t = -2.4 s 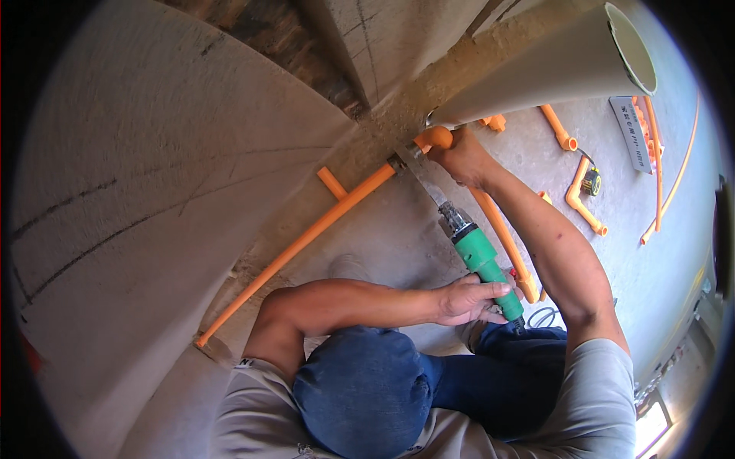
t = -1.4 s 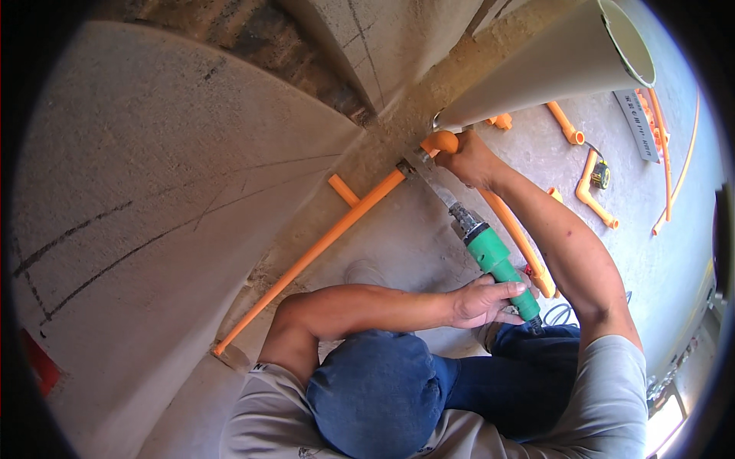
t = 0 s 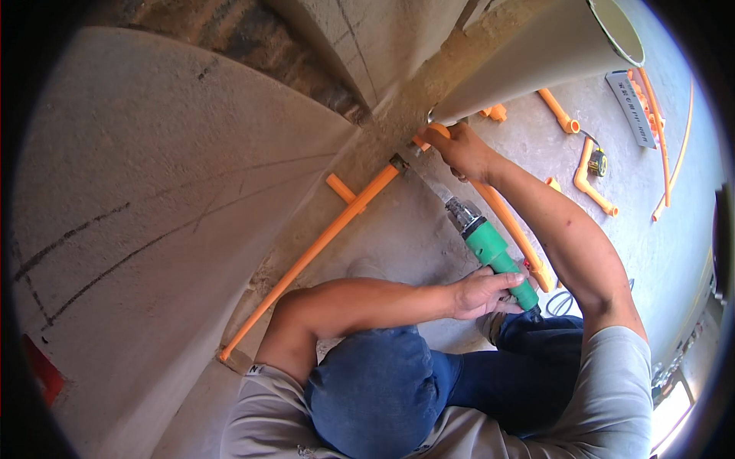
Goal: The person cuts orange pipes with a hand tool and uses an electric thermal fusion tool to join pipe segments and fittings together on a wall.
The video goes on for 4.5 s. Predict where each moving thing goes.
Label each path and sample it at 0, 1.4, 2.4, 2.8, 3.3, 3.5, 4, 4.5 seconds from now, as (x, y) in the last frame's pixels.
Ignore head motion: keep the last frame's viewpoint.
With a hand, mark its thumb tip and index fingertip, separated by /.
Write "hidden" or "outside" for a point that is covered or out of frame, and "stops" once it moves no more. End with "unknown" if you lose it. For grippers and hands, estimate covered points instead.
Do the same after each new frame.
orange pipe assembly with red valve: (502, 212) hidden (496, 205) (498, 207) (497, 208) (495, 210) (494, 208) (486, 205)
left hand: (520, 272)/(531, 270) (519, 269)/(531, 268) (513, 269)/(523, 268) (513, 265)/(520, 265) (511, 259)/(516, 257) (509, 256)/(514, 256) (507, 253)/(511, 252) (462, 280)/(450, 296)
right hand: (418, 129)/(427, 147) (416, 129)/(427, 147) (412, 130)/(425, 148) (412, 130)/(426, 147) (408, 129)/(426, 141) (407, 130)/(427, 141) (407, 131)/(427, 141) (399, 131)/(417, 145)

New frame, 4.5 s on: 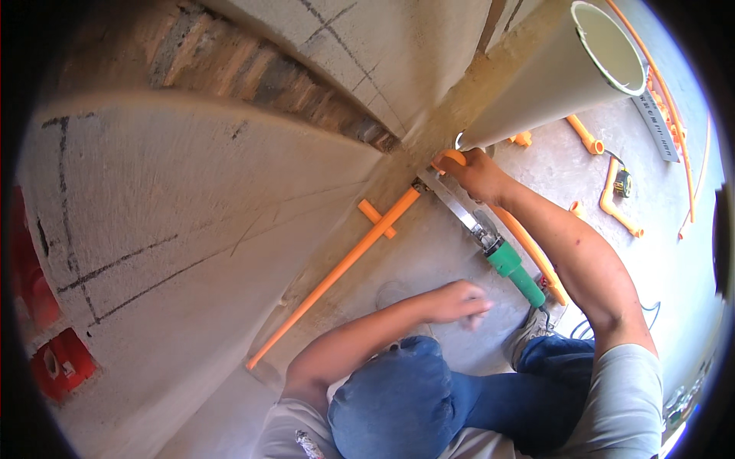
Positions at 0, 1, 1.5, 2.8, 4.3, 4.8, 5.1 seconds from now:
lit cigarette: hidden (306, 412) (311, 329) (319, 302) (318, 442) stops
left hand: (490, 303)/(477, 318) (310, 434)/outside (303, 321)/(303, 318) (305, 301)/(304, 297) outside (338, 282)/(333, 273) (413, 217)/(399, 200)
right hand: (436, 157)/(454, 170) (446, 154)/(457, 168) (447, 154)/(456, 165) (454, 150)/(462, 156) (449, 150)/(458, 166) (449, 149)/(466, 162) (446, 149)/(459, 164)

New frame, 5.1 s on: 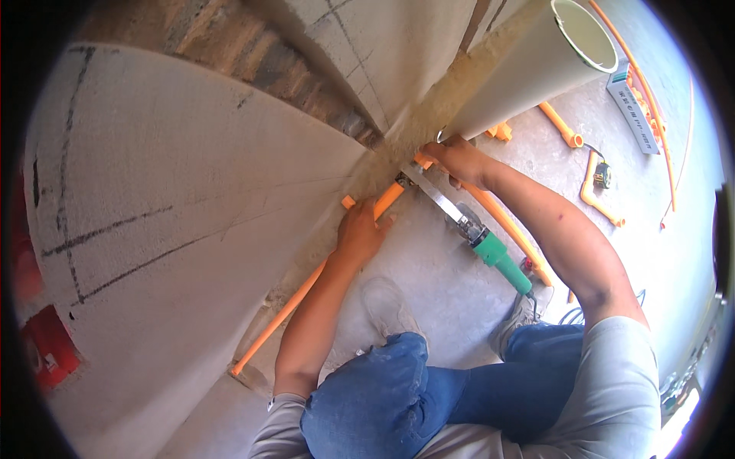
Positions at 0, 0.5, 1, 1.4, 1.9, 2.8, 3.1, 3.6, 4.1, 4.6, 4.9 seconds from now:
left hand: (389, 212)/(374, 196) (394, 204)/(378, 204) (394, 202)/(379, 204) (394, 203)/(381, 202) (394, 203)/(380, 203) (394, 201)/(380, 201) (405, 201)/(387, 193) (512, 282)/(519, 266) (520, 290)/(514, 287) (524, 294)/(520, 293) (523, 294)/(521, 292)
right hand: (421, 143)/(435, 158) (423, 148)/(435, 162) (424, 150)/(434, 164) (423, 152)/(430, 165) stops

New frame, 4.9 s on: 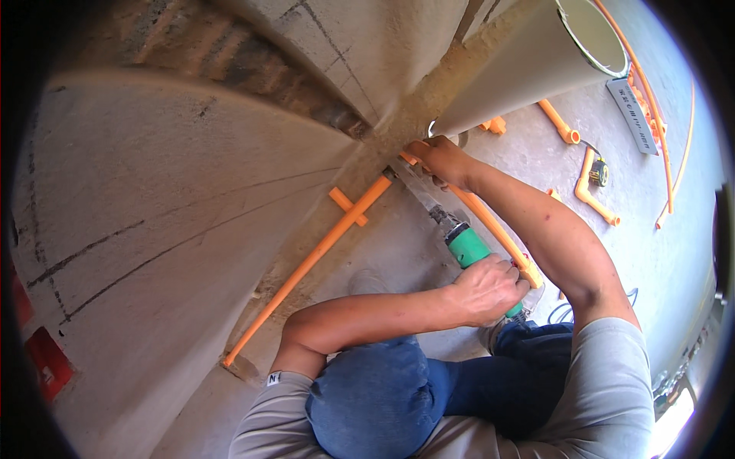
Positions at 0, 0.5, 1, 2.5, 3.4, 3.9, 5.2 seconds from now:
orange pipe assembly with red valve: (489, 220) (486, 219) (487, 216) (474, 205) stops
left hand: (508, 291)/(506, 289) (509, 289)/(504, 286) (511, 287)/(507, 284) (498, 279)/(501, 274) stops

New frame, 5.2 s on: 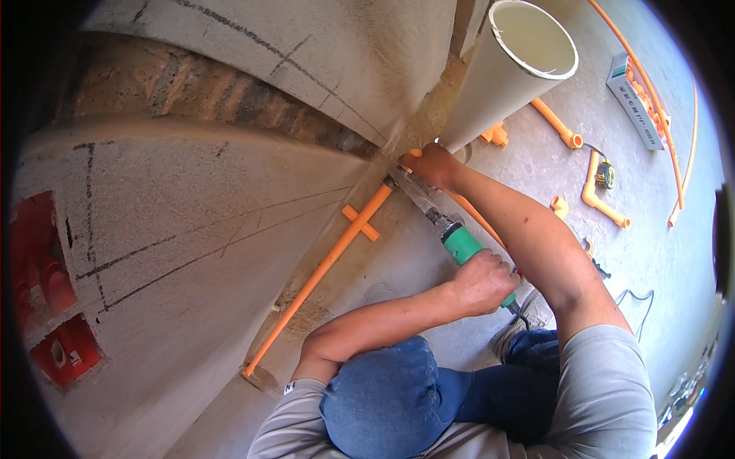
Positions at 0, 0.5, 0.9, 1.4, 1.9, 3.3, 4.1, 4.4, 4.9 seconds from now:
green pipe fusion welder: (451, 232) (451, 233) (450, 233) (448, 234) (445, 234) (469, 244) (467, 246) (479, 244) (503, 246)
orange pipe assembly with red valve: (474, 213) (475, 215) (413, 156) (413, 154) (411, 152) (619, 233) (627, 233) (635, 236) (650, 245)
left hand: (503, 283)/(506, 279) (505, 282)/(507, 278) (498, 283)/(509, 277) (505, 279)/(513, 275) (499, 286)/(503, 283) (496, 280)/(499, 272) (502, 273)/(502, 268) (507, 268)/(508, 262) (512, 268)/(515, 263)
right hand: (400, 156)/(418, 174) (402, 156)/(419, 172) (401, 161)/(419, 165) (403, 154)/(424, 162) (403, 156)/(426, 154) (613, 224)/(611, 189) (625, 225)/(616, 192) (636, 227)/(623, 198) (653, 234)/(645, 201)

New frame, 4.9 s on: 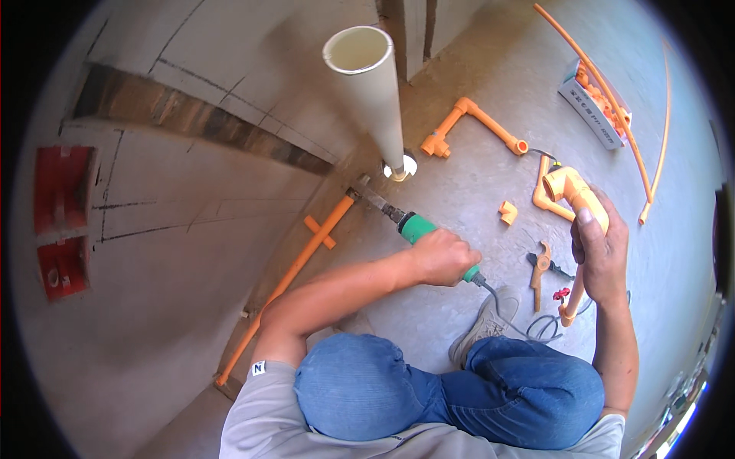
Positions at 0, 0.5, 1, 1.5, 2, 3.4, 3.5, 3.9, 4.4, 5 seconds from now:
green pipe fusion welder: (408, 223) (435, 232) (582, 238) (614, 223) (602, 224) (549, 228) stops
orange pipe assembly with red valve: (586, 218) (620, 243) (651, 294) (662, 334) (649, 327) (519, 180) (517, 173) (513, 133) (492, 112) (490, 139)
left hand: (458, 266)/(460, 261) (463, 288)/(467, 282) (547, 311)/(548, 305) (601, 277)/(598, 276) (589, 273)/(587, 269) (429, 248)/(433, 223) (422, 246)/(427, 221) (398, 229)/(406, 194) (352, 193)/(341, 174) (351, 236)/(345, 225)
right hand: (583, 204)/(577, 179) (620, 229)/(614, 204) (658, 278)/(650, 258) (670, 324)/(664, 310) (659, 316)/(643, 310) (429, 297)/(452, 271) (441, 308)/(473, 289) (397, 249)/(410, 261) (387, 186)/(395, 199) (387, 192)/(395, 200)

